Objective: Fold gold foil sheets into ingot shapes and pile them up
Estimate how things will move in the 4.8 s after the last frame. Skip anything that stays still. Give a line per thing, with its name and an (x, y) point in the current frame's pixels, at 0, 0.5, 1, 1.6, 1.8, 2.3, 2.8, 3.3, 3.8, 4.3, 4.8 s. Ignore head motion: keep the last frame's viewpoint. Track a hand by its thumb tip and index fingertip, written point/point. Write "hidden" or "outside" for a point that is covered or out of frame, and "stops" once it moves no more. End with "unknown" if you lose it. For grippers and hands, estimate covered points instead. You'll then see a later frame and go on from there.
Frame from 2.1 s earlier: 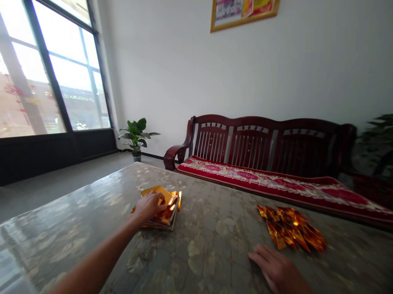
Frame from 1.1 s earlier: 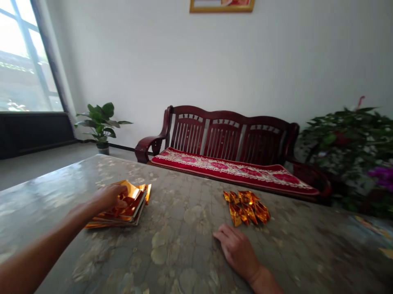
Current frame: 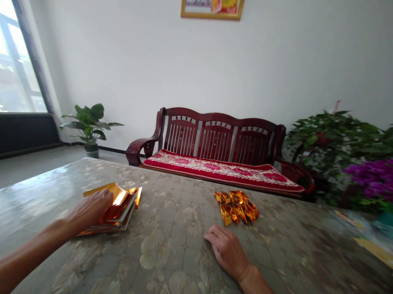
gold foil sheet with white back: (117, 198) (116, 198) (114, 198) (115, 197) (130, 196) (182, 236) (182, 242) (190, 250) (193, 259) stops
left hand: (108, 202)/(107, 208) (115, 212)/(113, 208) (113, 210)/(112, 207) (112, 203)/(111, 206) (133, 207)/(133, 210) (178, 260)/(178, 262) (174, 218)/(174, 211) (178, 219)/(177, 225) (181, 229)/(181, 234) stops
right hand: (214, 238)/(206, 240) (216, 238)/(204, 238) (216, 238)/(204, 237) (216, 237)/(204, 237) (215, 236)/(204, 236) (204, 245)/(191, 240) (201, 245)/(192, 249) (209, 229)/(204, 220) (206, 233)/(201, 223) (204, 233)/(199, 228) (204, 235)/(198, 231)

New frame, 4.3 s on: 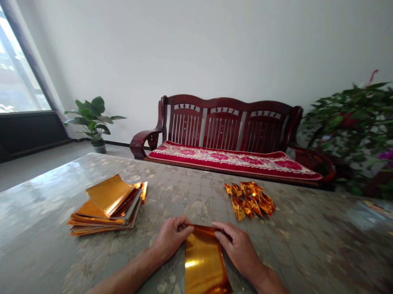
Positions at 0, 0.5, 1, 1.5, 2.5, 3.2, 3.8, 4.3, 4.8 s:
gold foil sheet with white back: (205, 261) (205, 260) (202, 256) (200, 222) stops
left hand: (192, 228)/(192, 233) (192, 228)/(192, 232) (190, 222)/(191, 227) (185, 227)/(191, 227) (184, 242)/(193, 241) (194, 235)/(190, 242) (193, 235)/(186, 241) (189, 232)/(185, 242) (190, 231)/(185, 243)
right hand: (217, 231)/(211, 225) (216, 233)/(210, 228) (218, 235)/(212, 224) (227, 236)/(220, 219) (209, 250)/(198, 232) (214, 239)/(212, 242) (219, 237)/(219, 245) stops

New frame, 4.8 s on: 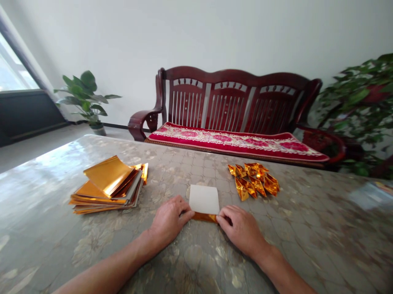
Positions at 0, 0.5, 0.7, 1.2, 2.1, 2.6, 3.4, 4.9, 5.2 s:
left hand: (192, 211)/(188, 220) (190, 212)/(187, 218) (191, 212)/(186, 218) (191, 212)/(186, 218) (192, 211)/(185, 218) (191, 212)/(186, 218) (189, 212)/(188, 208) (190, 232)/(195, 227) (185, 233)/(187, 229)
right hand: (220, 215)/(223, 224) (221, 215)/(224, 223) (221, 215)/(224, 223) (220, 215)/(224, 223) (220, 215)/(224, 223) (219, 215)/(225, 223) (218, 214)/(224, 222) (210, 224)/(205, 221) (218, 221)/(212, 223)

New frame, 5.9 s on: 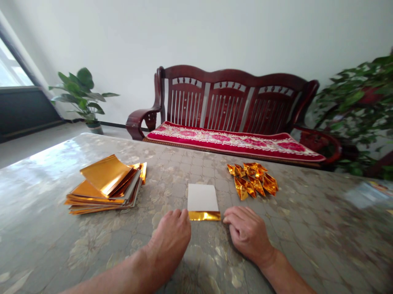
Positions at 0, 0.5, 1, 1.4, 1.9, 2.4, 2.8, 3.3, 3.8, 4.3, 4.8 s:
gold foil sheet with white back: (203, 203) (204, 198) (205, 197) (202, 205) (206, 191) (202, 189) (202, 189) (206, 188) (206, 189) (206, 194) (210, 200)
left hand: (181, 232)/(185, 228) (190, 214)/(189, 217) (192, 207)/(193, 209) (190, 209)/(201, 207) (203, 215)/(216, 209) (201, 213)/(210, 204) (199, 212)/(209, 202) (199, 214)/(211, 202) (199, 205)/(200, 207) (201, 209)/(200, 211) (205, 216)/(203, 219)
right hand: (233, 220)/(226, 225) (217, 213)/(218, 216) (220, 209)/(219, 217) (214, 220)/(205, 214) (215, 217)/(208, 214) (218, 217)/(205, 214) (225, 208)/(213, 195) (221, 211)/(209, 200) (222, 214)/(215, 200) (222, 212)/(216, 204) (216, 215)/(211, 213)

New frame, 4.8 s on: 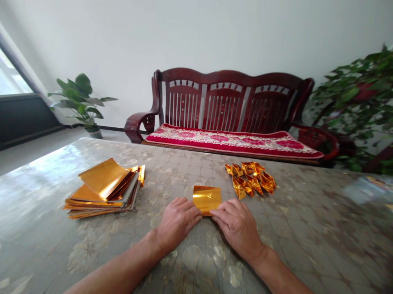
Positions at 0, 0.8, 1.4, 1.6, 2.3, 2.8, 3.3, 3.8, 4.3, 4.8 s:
left hand: (202, 216)/(200, 219) (196, 210)/(193, 218) (200, 214)/(197, 219) (199, 214)/(196, 219) (198, 210)/(192, 217) (197, 210)/(190, 217) (197, 213)/(190, 219) (197, 211)/(189, 217) stops
right hand: (213, 215)/(209, 213) (215, 213)/(218, 220) (211, 217)/(216, 222) (211, 215)/(215, 221) (214, 212)/(216, 216) (218, 212)/(220, 219) stops

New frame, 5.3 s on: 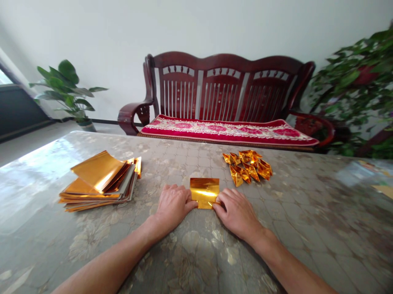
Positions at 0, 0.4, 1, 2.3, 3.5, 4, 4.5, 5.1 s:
left hand: (196, 203)/(187, 205) (199, 203)/(199, 200) (195, 219)/(197, 218) (195, 209)/(193, 209) (201, 204)/(200, 211) (210, 208)/(216, 206) (201, 200)/(205, 201) (196, 200)/(197, 202)
right hand: (216, 202)/(220, 207) (214, 203)/(213, 201) (209, 209)/(207, 211) (224, 204)/(222, 208) (211, 200)/(213, 204) (222, 194)/(218, 196) (221, 199)/(213, 194) (220, 202)/(215, 200)

